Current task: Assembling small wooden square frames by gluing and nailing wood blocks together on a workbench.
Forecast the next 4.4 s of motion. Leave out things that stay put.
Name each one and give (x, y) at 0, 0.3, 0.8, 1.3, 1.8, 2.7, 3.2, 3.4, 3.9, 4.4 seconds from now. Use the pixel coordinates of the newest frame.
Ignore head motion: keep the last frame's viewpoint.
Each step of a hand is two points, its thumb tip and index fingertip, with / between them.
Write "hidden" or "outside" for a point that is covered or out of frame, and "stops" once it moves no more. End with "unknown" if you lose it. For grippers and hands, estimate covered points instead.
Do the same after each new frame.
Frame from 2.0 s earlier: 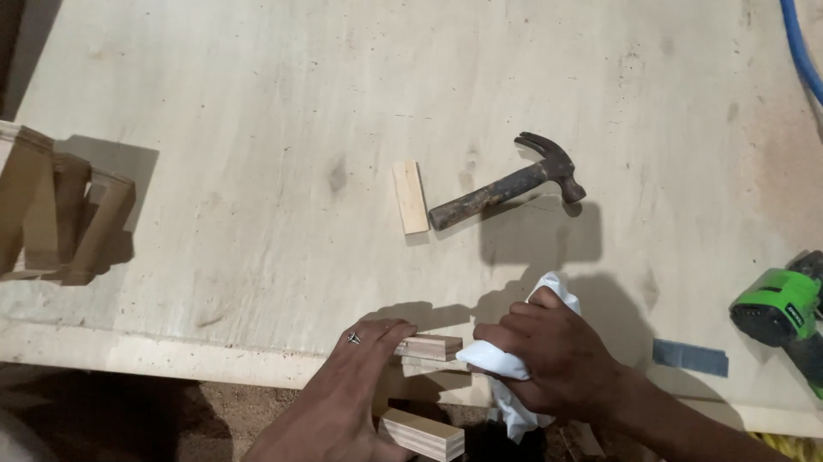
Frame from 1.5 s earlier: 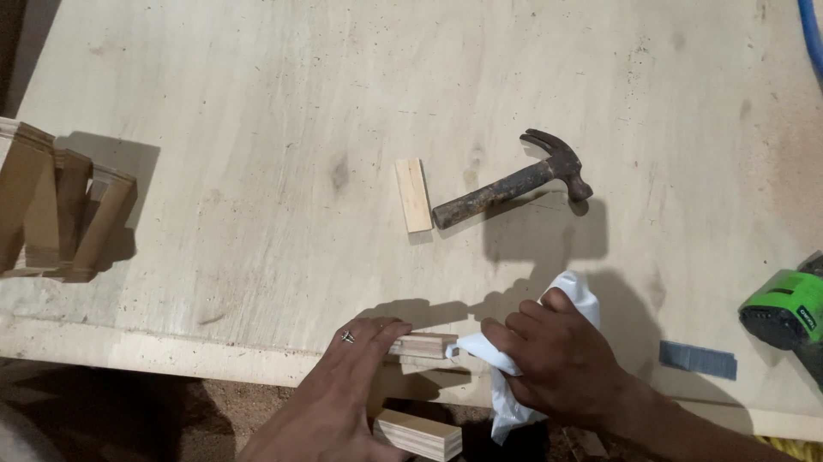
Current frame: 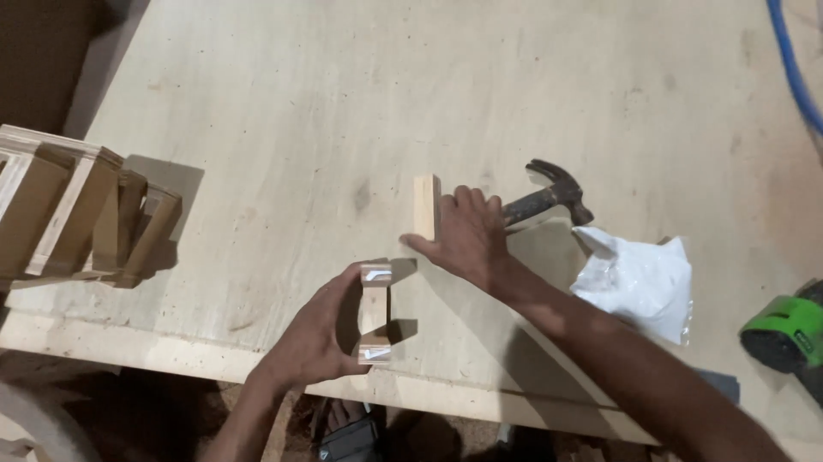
small plywood frame: (374, 313) (387, 289) (392, 291) (392, 291) (423, 342) (429, 344) stops
short wood block: (426, 208) (490, 210) (483, 264) (323, 304) (422, 331) (423, 336) stops
left hand: (380, 362)/(376, 260) (356, 321)/(387, 267) (351, 357)/(314, 267) (299, 329)/(328, 279) (431, 365)/(425, 303) (445, 360)/(438, 307) (448, 353)/(440, 306) (444, 354)/(437, 308) (448, 354)/(443, 304) (446, 355)/(443, 303)
right hand: (404, 238)/(449, 213) (526, 207)/(489, 230) (518, 262)/(501, 333) (458, 316)/(460, 260) (419, 346)/(417, 312) (429, 344)/(417, 313) stops

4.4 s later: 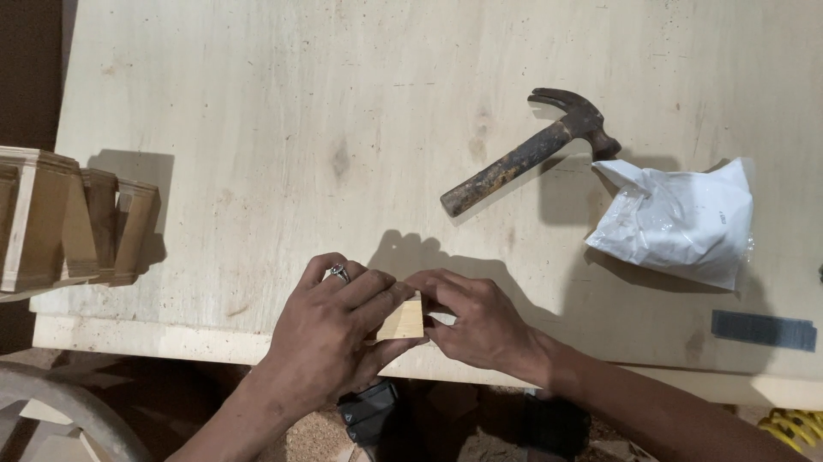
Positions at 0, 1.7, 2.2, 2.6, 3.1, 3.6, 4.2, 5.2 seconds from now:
small plywood frame: (404, 330) (418, 314) (426, 312) (430, 310) (428, 304) (410, 305) (371, 303) (371, 303)
short wood block: (400, 320) (420, 309) (423, 312) (424, 313) (422, 306) (406, 307) (366, 320) (366, 320)
green pneumatic nail gun: hidden hidden (602, 255) (597, 238) (643, 217) (666, 335) hidden outside
left hand: (424, 339)/(419, 280) (423, 331)/(398, 309) (432, 336)/(402, 313) (432, 335)/(402, 314) (432, 337)/(399, 312) (435, 353)/(409, 274) unknown

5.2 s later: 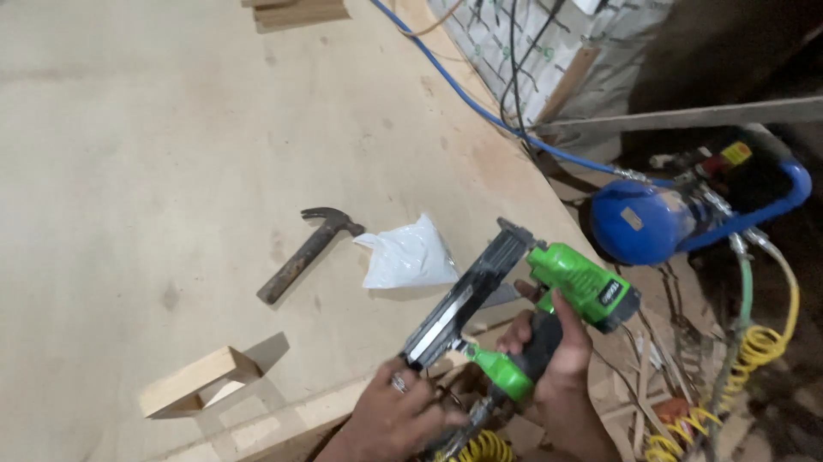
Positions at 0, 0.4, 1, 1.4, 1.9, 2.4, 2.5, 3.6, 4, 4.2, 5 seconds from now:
green pneumatic nail gun: (547, 302) (627, 336) (622, 366) (558, 343) (529, 337) (517, 337) (512, 336) (481, 342) (409, 345) (391, 344) (379, 344)
long strip of brad nails: (502, 295) (502, 295) (481, 288) (447, 277) (424, 304) stops
left hand: (444, 401)/(448, 410) (422, 371)/(421, 356) (473, 296)/(471, 290) (433, 290)/(433, 284) (455, 331)/(449, 339) (472, 333)/(456, 320) (466, 328)/(446, 303) (429, 450)/(449, 404) (382, 420)/(395, 409) (375, 427)/(384, 416) outside/(369, 423)
right hand: (560, 290)/(529, 336) (624, 337)/(586, 326) (612, 362)/(587, 342) (547, 337)/(528, 323) (521, 333)/(502, 328) (507, 333)/(489, 334) (507, 335)/(488, 341) (483, 341)/(480, 394) (418, 393)/(428, 358) (414, 376)/(410, 355) (412, 416)/(390, 396)

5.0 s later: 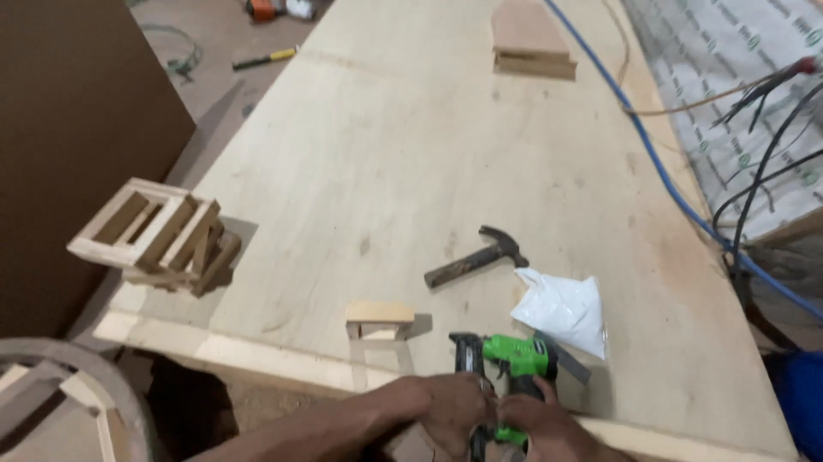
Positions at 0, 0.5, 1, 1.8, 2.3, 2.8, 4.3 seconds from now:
small plywood frame: (379, 325) (379, 325) (379, 325) (394, 320) (391, 319) (406, 327) (377, 324)
short wood block: (379, 312) (379, 312) (379, 312) (398, 311) (398, 308) hidden (364, 315)
green pneumatic nail gun: (511, 366) (500, 351) (536, 253) (530, 300) (550, 313) (567, 323) (541, 301)
left hand: (467, 460)/(482, 427) outside/(497, 410) outside/(518, 368) (412, 348)/(404, 285) (409, 341)/(405, 283) (400, 314)/(395, 322) (397, 305)/(384, 330)
right hand: (506, 449)/(494, 418) (527, 356)/(507, 373) (559, 308)/(552, 297) (522, 325)/(510, 303) unknown

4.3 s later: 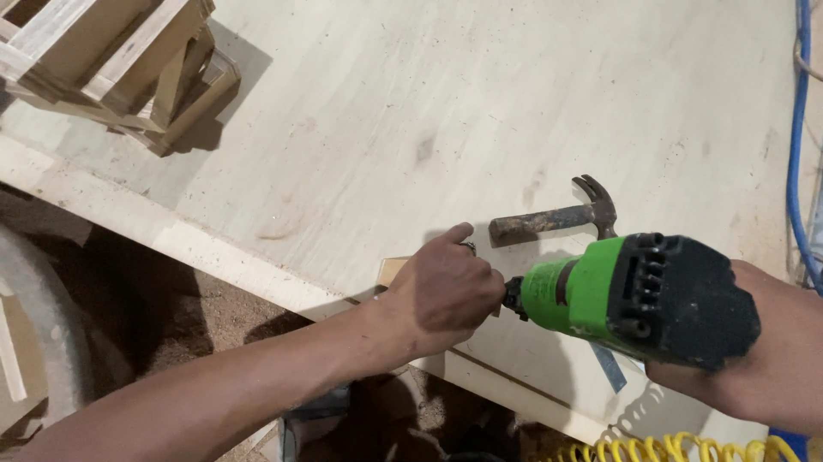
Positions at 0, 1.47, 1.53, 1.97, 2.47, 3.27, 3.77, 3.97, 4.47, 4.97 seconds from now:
small plywood frame: (437, 290) (442, 254) (416, 249) (406, 279) (437, 305) (475, 302) (477, 298) (476, 300) (493, 304) (476, 303)
green pneumatic nail gun: (620, 298) hidden hidden (723, 350) (719, 363) stops
left hand: (476, 276)/(455, 313) (434, 264)/(429, 213) (425, 248)/(409, 191) (381, 233)/(355, 174) unknown

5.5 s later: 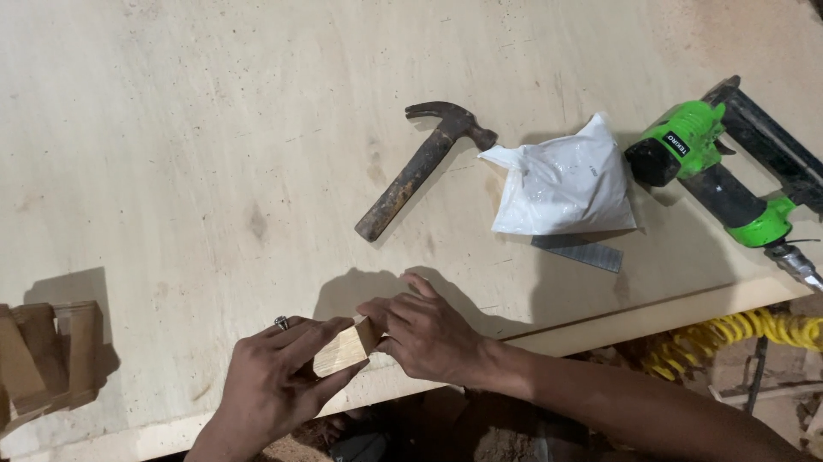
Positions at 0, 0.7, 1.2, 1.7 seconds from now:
green pneumatic nail gun: (706, 162) (702, 157) (697, 161) (543, 253)
left hand: (364, 364)/(350, 327) (360, 367)/(345, 328) (359, 365)/(353, 327) (357, 359)/(327, 355)
right hand: (375, 345)/(363, 309) (688, 221)/(734, 160) (672, 203)/(726, 135) (584, 346)/(481, 264)

